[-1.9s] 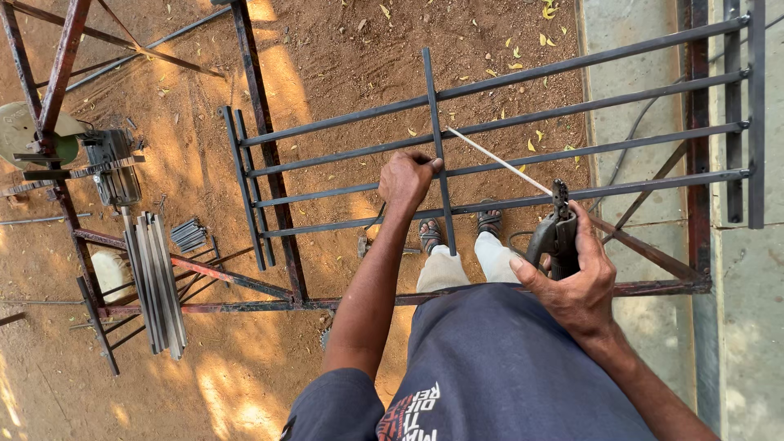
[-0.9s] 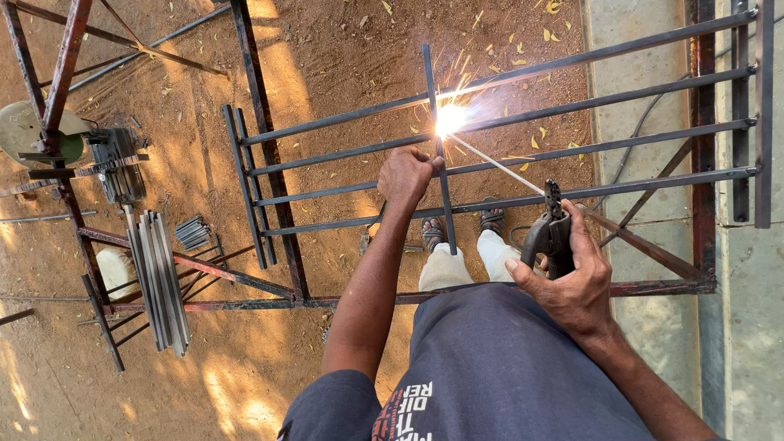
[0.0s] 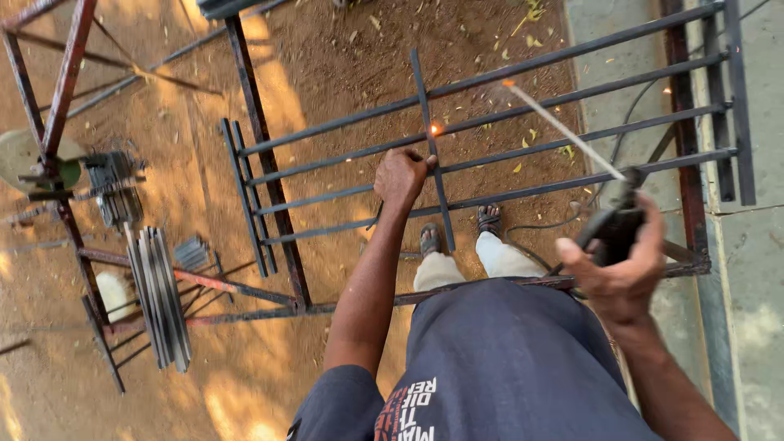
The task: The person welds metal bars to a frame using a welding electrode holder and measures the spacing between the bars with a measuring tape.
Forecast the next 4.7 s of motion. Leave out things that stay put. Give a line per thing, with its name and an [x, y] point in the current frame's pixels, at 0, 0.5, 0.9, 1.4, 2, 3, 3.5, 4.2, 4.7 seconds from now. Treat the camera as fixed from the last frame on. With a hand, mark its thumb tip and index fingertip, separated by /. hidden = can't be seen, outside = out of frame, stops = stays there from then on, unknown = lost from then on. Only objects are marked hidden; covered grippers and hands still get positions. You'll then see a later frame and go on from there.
black welding electrode holder: [616, 223] [662, 287] [644, 278] [647, 271] [644, 276] [648, 285] [651, 292] stops
white and green tape measure: hidden [405, 170] [347, 232] [367, 254] [388, 257] [443, 253] [468, 259] [509, 254] [481, 265]
left hand: [436, 163]/[421, 162] [428, 162]/[407, 149] [358, 218]/[360, 225] [358, 229]/[369, 234] [382, 235]/[395, 230] [419, 241]/[442, 238] [280, 241]/[312, 233] [148, 329]/[175, 304] [337, 270]/[340, 264]
right hand: [565, 247]/[629, 205] [627, 265]/[687, 292] [620, 249]/[676, 285] [622, 242]/[678, 287] [627, 254]/[667, 280] [440, 270]/[428, 239] [469, 269]/[463, 247] [498, 260]/[502, 238] [467, 268]/[474, 250]

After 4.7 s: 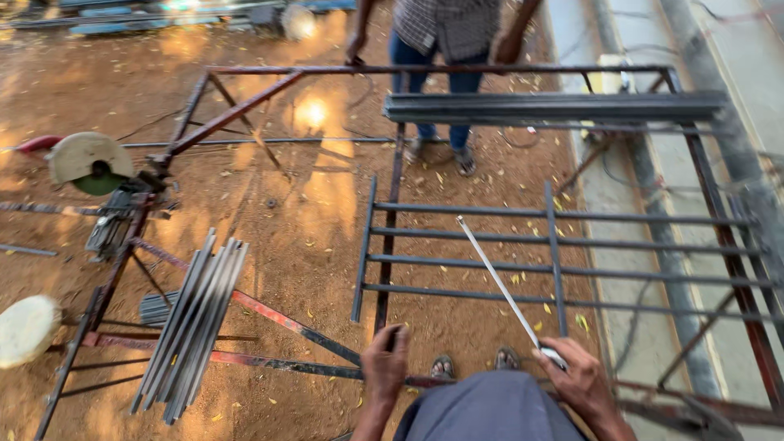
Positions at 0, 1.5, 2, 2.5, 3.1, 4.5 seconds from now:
white and green tape measure: [552, 358] [598, 356] [613, 347] [606, 334] [610, 322] [624, 322]
left hand: [405, 333]/[403, 331] [475, 376]/[468, 368] [473, 374]/[453, 370] [469, 390]/[448, 390] [438, 390]/[436, 408] [456, 378]/[448, 374]
right hand: [540, 358]/[544, 344] [583, 348]/[591, 337] [595, 339]/[603, 328] [593, 331]/[595, 321] [598, 313]/[602, 303] [613, 313]/[617, 309]

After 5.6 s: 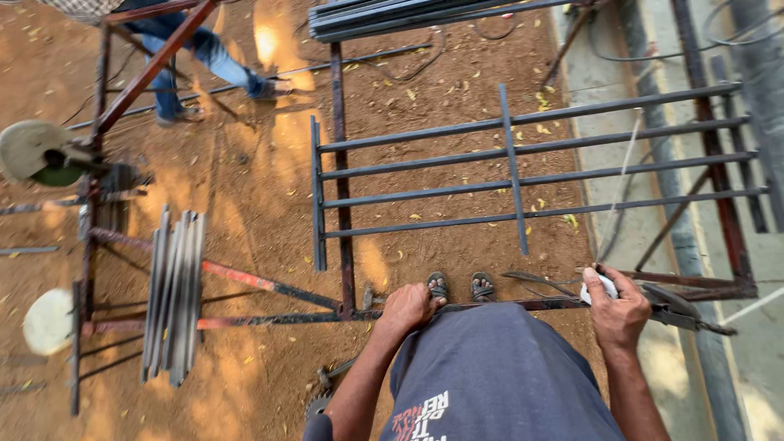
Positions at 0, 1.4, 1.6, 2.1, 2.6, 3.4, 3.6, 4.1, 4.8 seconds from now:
white and green tape measure: [599, 289] [606, 291] [614, 290] [627, 259] [651, 221] [633, 162] [631, 162] [631, 165] [630, 170]
short square metal bar: hidden [324, 111] [341, 123] [476, 201] [484, 205] [486, 203] [486, 201] [486, 203] [485, 208]
left hand: [445, 302]/[423, 304] [317, 82]/[326, 98] [350, 121]/[350, 124] [484, 202]/[476, 205] [489, 205]/[483, 208] [491, 203]/[484, 204] [491, 202]/[484, 203] [490, 206]/[482, 205] [491, 210]/[481, 211]
right hand: [590, 274]/[600, 267] [591, 282]/[603, 276] [599, 281]/[609, 274] [612, 258]/[616, 245] [632, 222]/[638, 217] [625, 174]/[622, 167] [622, 175]/[619, 169] [627, 180]/[622, 171] [626, 186]/[621, 176]

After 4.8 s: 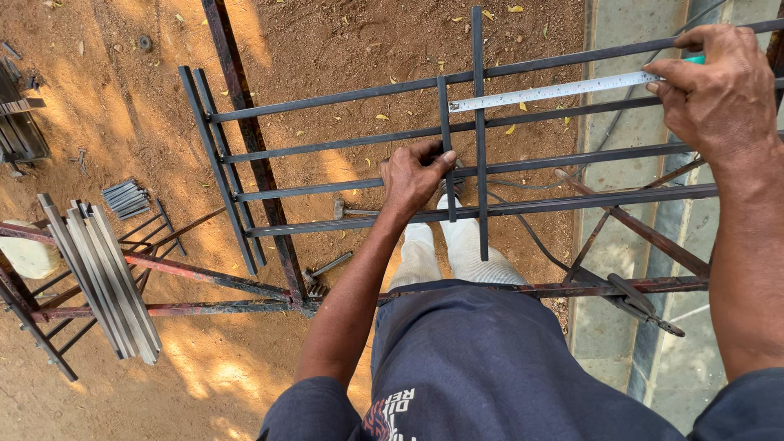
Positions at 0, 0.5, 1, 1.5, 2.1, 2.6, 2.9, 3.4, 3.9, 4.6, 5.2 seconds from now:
white and green tape measure: [686, 69] [682, 72] [681, 72] [679, 74] [680, 132] [651, 177] [651, 175] [656, 173] [686, 146] [677, 58] [678, 54]
right hand: [667, 97]/[666, 80] [659, 95]/[657, 81] [659, 94]/[657, 81] [658, 97]/[656, 83] [656, 149]/[653, 143] [636, 187]/[625, 182] [636, 188]/[625, 181] [640, 188]/[629, 182] [655, 159]/[655, 155] [657, 88]/[655, 74] [650, 77]/[652, 69]

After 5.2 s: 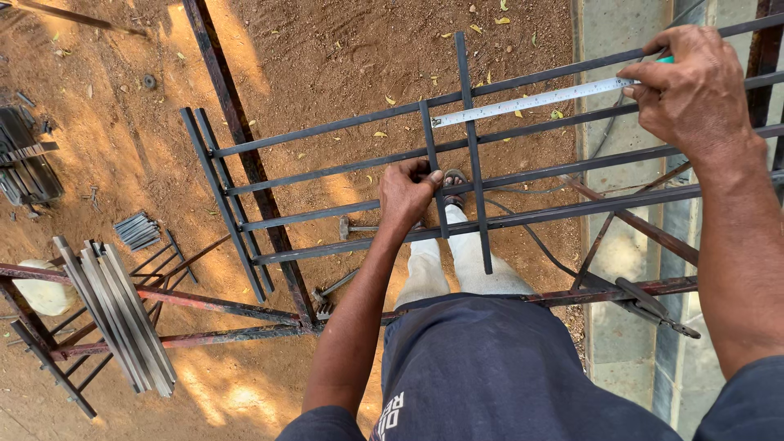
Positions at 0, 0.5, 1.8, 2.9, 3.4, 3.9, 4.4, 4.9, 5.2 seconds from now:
white and green tape measure: [659, 67] [604, 184] [447, 232] [450, 214] [453, 216] [461, 215] [469, 213] [478, 212] [597, 282]
left hand: [438, 176]/[433, 170] [437, 163]/[430, 157] [441, 159]/[434, 154] [441, 156]/[435, 151] [440, 159]/[434, 153] [439, 174]/[429, 167] [439, 174]/[430, 166] [431, 172]/[423, 164] [432, 174]/[424, 168]
right hand: [634, 90]/[635, 83] [591, 184]/[594, 172] [448, 231]/[452, 227] [447, 228]/[455, 226] [450, 234]/[456, 234] [450, 236]/[451, 231] [448, 241]/[445, 230] [464, 214]/[455, 205] [596, 241]/[575, 239]

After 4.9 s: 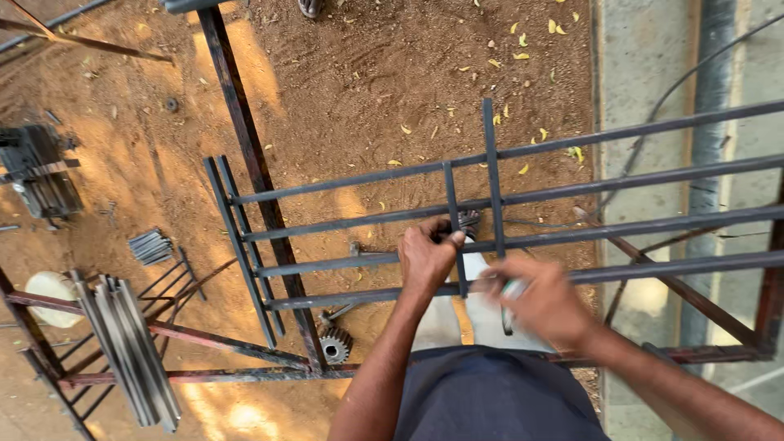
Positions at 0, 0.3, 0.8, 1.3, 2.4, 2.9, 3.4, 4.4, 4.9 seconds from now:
white and green tape measure: [511, 289] outside [702, 320] [723, 247] [712, 159] [681, 249] [679, 253] outside outside
short square metal bar: [456, 229] [457, 230] [458, 227] [463, 220] [454, 224] [453, 212] [455, 209] [440, 207] [438, 206]
left hand: [460, 236]/[452, 225] [461, 236]/[453, 228] [463, 232]/[453, 222] [467, 232]/[456, 216] [460, 232]/[451, 217] [458, 221]/[450, 211] [458, 218]/[453, 208] [440, 213]/[440, 205] [440, 211]/[438, 202]
right hand: [496, 290]/[487, 279] [666, 410]/[637, 390] outside [679, 258]/[679, 231] [671, 181]/[673, 170] [658, 266]/[650, 255] [646, 274]/[646, 256] outside outside

